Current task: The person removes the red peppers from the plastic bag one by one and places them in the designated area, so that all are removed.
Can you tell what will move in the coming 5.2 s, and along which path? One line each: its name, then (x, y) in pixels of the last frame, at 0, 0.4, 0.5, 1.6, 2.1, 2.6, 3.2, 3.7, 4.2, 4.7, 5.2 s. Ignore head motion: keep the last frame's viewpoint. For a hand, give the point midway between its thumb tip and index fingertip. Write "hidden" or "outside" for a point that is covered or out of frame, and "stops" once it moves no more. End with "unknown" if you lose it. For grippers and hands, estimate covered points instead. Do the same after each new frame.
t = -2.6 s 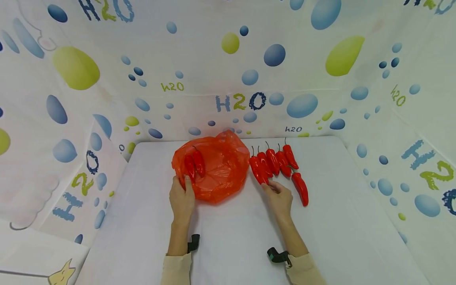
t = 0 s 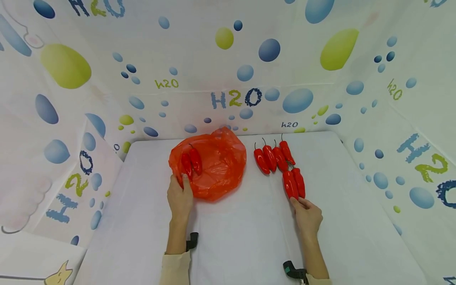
right hand: (289, 197) (289, 196) (289, 195) (288, 198) (277, 187) (248, 171) (218, 173) (206, 171) (197, 170) (191, 171) (192, 172)

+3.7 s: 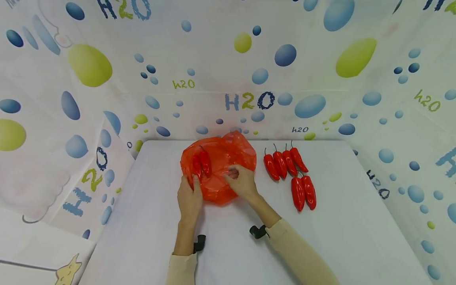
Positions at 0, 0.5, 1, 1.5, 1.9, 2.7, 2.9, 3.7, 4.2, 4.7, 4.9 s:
red pepper: (206, 162) (206, 162) (206, 162) (206, 162) (205, 162) (206, 161) (206, 161) (209, 162) (214, 162) stops
right hand: (219, 173) (209, 171) (204, 171) (204, 173) (203, 174) (205, 172) (204, 170) (209, 174) (212, 173) stops

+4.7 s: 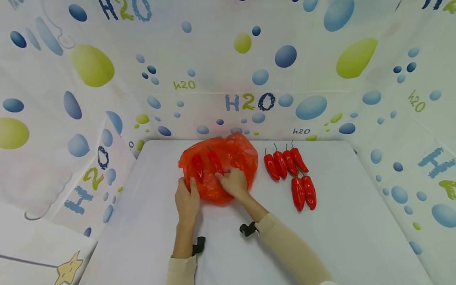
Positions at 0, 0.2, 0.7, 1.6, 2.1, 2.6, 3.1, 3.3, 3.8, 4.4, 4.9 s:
red pepper: (215, 162) (217, 163) (219, 167) (233, 171) (241, 174) (254, 176) (265, 177) (270, 179) (280, 183) (288, 188) (291, 189)
right hand: (214, 174) (215, 174) (218, 176) (230, 182) (236, 187) (247, 188) (259, 190) (262, 191) (271, 196) (278, 200) (281, 202)

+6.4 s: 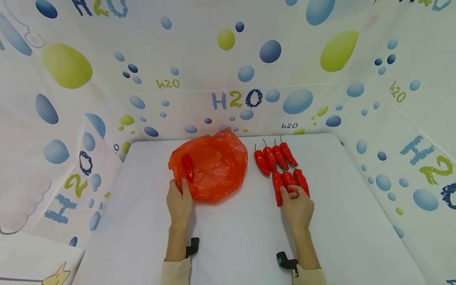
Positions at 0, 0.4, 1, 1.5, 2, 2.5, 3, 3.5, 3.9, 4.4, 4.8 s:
red pepper: (188, 166) (188, 166) (188, 166) (188, 166) (188, 166) (188, 166) (187, 165) (189, 165) (190, 166) (196, 166) (200, 166)
right hand: (279, 188) (260, 180) (233, 164) (211, 167) (193, 172) (186, 177) (187, 178) (188, 178) (189, 179) (195, 177) (199, 178)

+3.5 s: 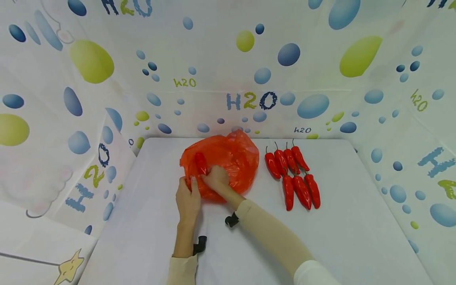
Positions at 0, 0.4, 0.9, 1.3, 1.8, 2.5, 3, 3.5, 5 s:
red pepper: (201, 164) (202, 164) (208, 165) (211, 165) (214, 168) (221, 169) (230, 171) (237, 173) (265, 181)
right hand: (199, 177) (200, 177) (206, 175) (210, 177) (212, 180) (218, 181) (225, 183) (233, 185) (258, 195)

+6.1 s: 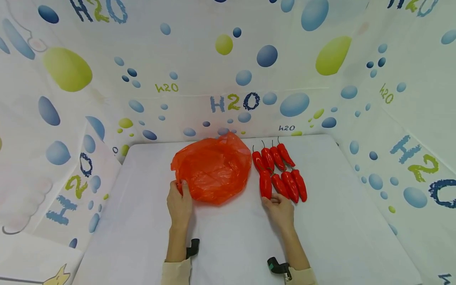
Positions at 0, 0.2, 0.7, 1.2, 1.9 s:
right hand: (260, 197) (262, 197) (266, 200) (268, 200) (270, 197)

